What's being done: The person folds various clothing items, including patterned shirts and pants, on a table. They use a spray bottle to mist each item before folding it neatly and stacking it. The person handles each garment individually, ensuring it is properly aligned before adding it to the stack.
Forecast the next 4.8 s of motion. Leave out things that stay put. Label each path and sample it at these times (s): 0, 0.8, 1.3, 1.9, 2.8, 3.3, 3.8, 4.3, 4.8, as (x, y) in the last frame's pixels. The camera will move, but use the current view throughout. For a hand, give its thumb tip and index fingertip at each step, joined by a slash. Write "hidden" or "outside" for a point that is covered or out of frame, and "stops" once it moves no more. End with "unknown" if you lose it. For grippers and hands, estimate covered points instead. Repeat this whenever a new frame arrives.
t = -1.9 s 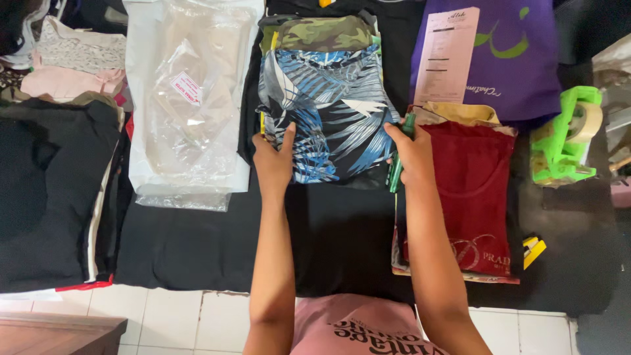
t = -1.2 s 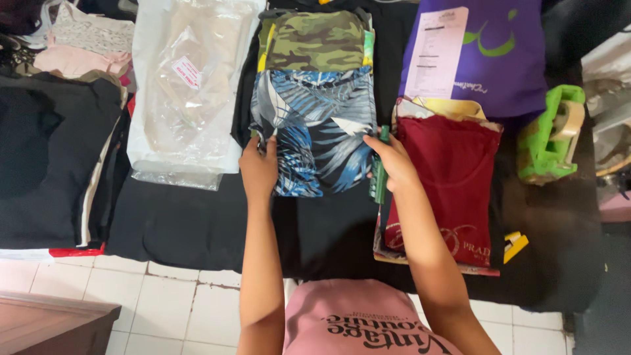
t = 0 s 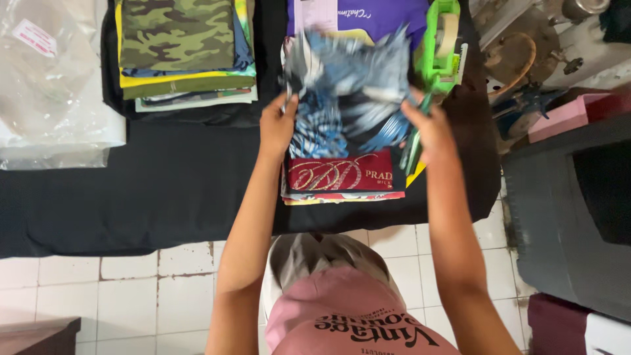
blue palm-leaf print shirt: (347, 94) (340, 126) stops
green spray bottle: (414, 143) (408, 183) (413, 193) (405, 174) (390, 114) (358, 119) (404, 131) (401, 165) (336, 155)
left hand: (298, 93)/(297, 88) (293, 154)/(282, 158) (303, 176)/(276, 163) (374, 163)/(367, 132) (317, 117)/(313, 87) (303, 141)/(300, 110) (310, 146)/(308, 120) (309, 152)/(297, 127) (260, 151)/(253, 130)
right hand: (405, 106)/(408, 91) (385, 162)/(393, 149) (390, 176)/(399, 162) (430, 148)/(398, 143) (377, 99)/(383, 114) (343, 111)/(354, 116) (390, 115)/(396, 129) (386, 153)/(396, 164) (318, 144)/(334, 152)

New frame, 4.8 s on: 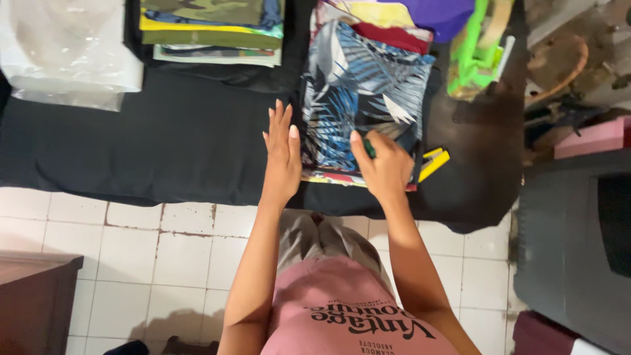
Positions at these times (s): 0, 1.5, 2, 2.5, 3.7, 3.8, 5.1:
green camouflage garment: (205, 10) outside (333, 58) (412, 64) (373, 116) stops
green spray bottle: (369, 148) (316, 53) (458, 92) (501, 154) (423, 128) (421, 113) (423, 132)
left hand: (293, 130)/(289, 107) (226, 23)/(224, 20) (251, 56)/(252, 34) (330, 98)/(329, 76) (381, 165)/(368, 128) (380, 167)/(364, 128) (337, 148)/(327, 117)
right hand: (354, 134)/(367, 144) (311, 18)/(319, 22) (457, 56)/(460, 61) (493, 134)/(498, 137) (432, 112)/(412, 131) (412, 94)/(406, 116) (412, 119)/(420, 122)

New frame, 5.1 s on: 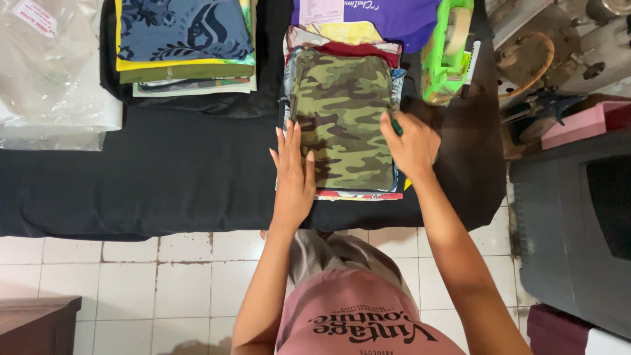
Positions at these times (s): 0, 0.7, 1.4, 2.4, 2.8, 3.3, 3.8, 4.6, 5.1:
blue floral paisley garment: (183, 28) (183, 28) (183, 28) (216, 11) (284, 52) (369, 92) (340, 164) (344, 154) (346, 155)
green spray bottle: (396, 126) (345, 145) (277, 46) (308, 63) (406, 73) (490, 118) (427, 198) (384, 140) (382, 140)
left hand: (311, 154)/(296, 124) (267, 145)/(253, 118) (213, 88)/(227, 80) (196, 58)/(200, 56) (208, 63)/(224, 58) (307, 73)/(318, 67) (300, 180)/(305, 182) (334, 148)/(306, 132) (324, 148)/(310, 137)
right hand: (383, 114)/(393, 116) (333, 140)/(352, 144) (267, 53)/(283, 56) (297, 43)/(303, 37) (405, 45)/(405, 37) (492, 87)/(498, 67) (417, 185)/(413, 172) (361, 148)/(380, 132) (363, 150)/(375, 138)

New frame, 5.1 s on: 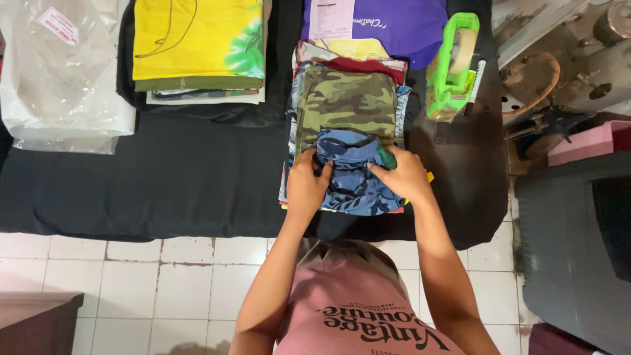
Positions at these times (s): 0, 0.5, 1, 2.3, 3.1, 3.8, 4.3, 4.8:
blue floral paisley garment: (352, 173) (373, 93) (351, 100) (341, 138) (347, 125) (344, 115) stops
green spray bottle: (387, 159) (431, 107) (411, 164) (409, 202) (430, 168) (449, 135) hidden hidden
left hand: (331, 164)/(317, 152) (347, 85)/(336, 75) (332, 133)/(307, 114) (288, 187)/(275, 163) (332, 124)/(315, 96) (349, 107)/(354, 47) (348, 126)/(370, 102) (348, 124)/(368, 107)
right hand: (369, 167)/(381, 156) (401, 95)/(414, 86) (393, 145)/(399, 136) (387, 198)/(397, 192) (406, 117)/(423, 104) (362, 101)/(366, 78) (352, 67)/(359, 50) (343, 49)/(348, 48)

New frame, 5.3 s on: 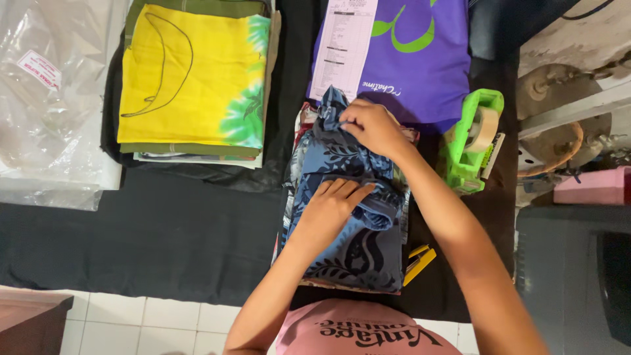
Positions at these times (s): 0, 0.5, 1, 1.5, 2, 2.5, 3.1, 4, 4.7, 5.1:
blue floral paisley garment: (350, 187) (346, 189) (345, 180) (340, 184) (340, 185) (340, 188) (340, 190) (342, 185) (348, 178) (351, 171)
left hand: (349, 210)/(372, 183) (324, 85)/(319, 89) (331, 72)/(324, 72) (316, 102)/(334, 82) (322, 89)/(317, 81) (325, 91)/(316, 65) (331, 95)/(326, 83) (342, 98)/(339, 78) (368, 150)/(352, 125) (352, 197)/(376, 172)
right hand: (342, 128)/(343, 120) (357, 114)/(364, 103) (388, 86)/(396, 86) (352, 100)/(361, 98) (366, 99)/(374, 88) (378, 91)/(380, 84) (371, 91)/(375, 85) (352, 101)/(359, 83) (368, 88)/(372, 86) (378, 92)/(374, 79)

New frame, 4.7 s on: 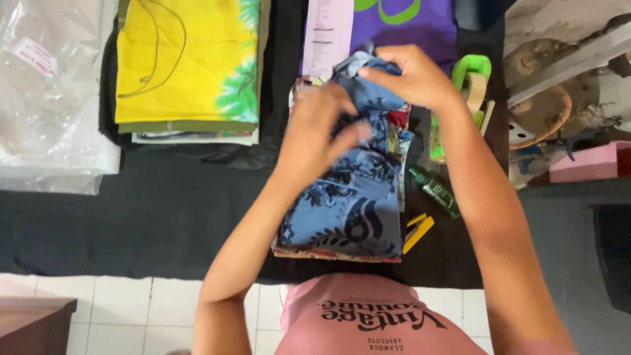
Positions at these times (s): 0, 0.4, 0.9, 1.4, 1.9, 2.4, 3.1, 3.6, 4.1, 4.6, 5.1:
blue floral paisley garment: (347, 166) (349, 158) (342, 185) (337, 197) (340, 207) (343, 224) (351, 190) (337, 187) stops
green spray bottle: (436, 192) (436, 192) (436, 192) (436, 192) (436, 192) (436, 192) (436, 192) (432, 203) (425, 209) (396, 190) (359, 158)
left hand: (365, 135)/(348, 111) (351, 186)/(374, 160) (357, 243)/(382, 220) (362, 279)/(376, 252) (350, 299)/(356, 276) (331, 309)/(337, 280) (320, 161)/(303, 134) (384, 239)/(375, 200) (365, 163)/(357, 132) (357, 151)/(351, 119) (291, 184)/(277, 155)
right hand: (362, 76)/(367, 75) (373, 80)/(369, 68) (331, 177)/(322, 163) (351, 201)/(338, 181) (366, 299)/(364, 269) (378, 298)/(380, 267) (398, 144)/(418, 128) (434, 229)/(440, 216) (434, 210)/(427, 191) (381, 205)/(398, 154) (349, 163)/(347, 134)

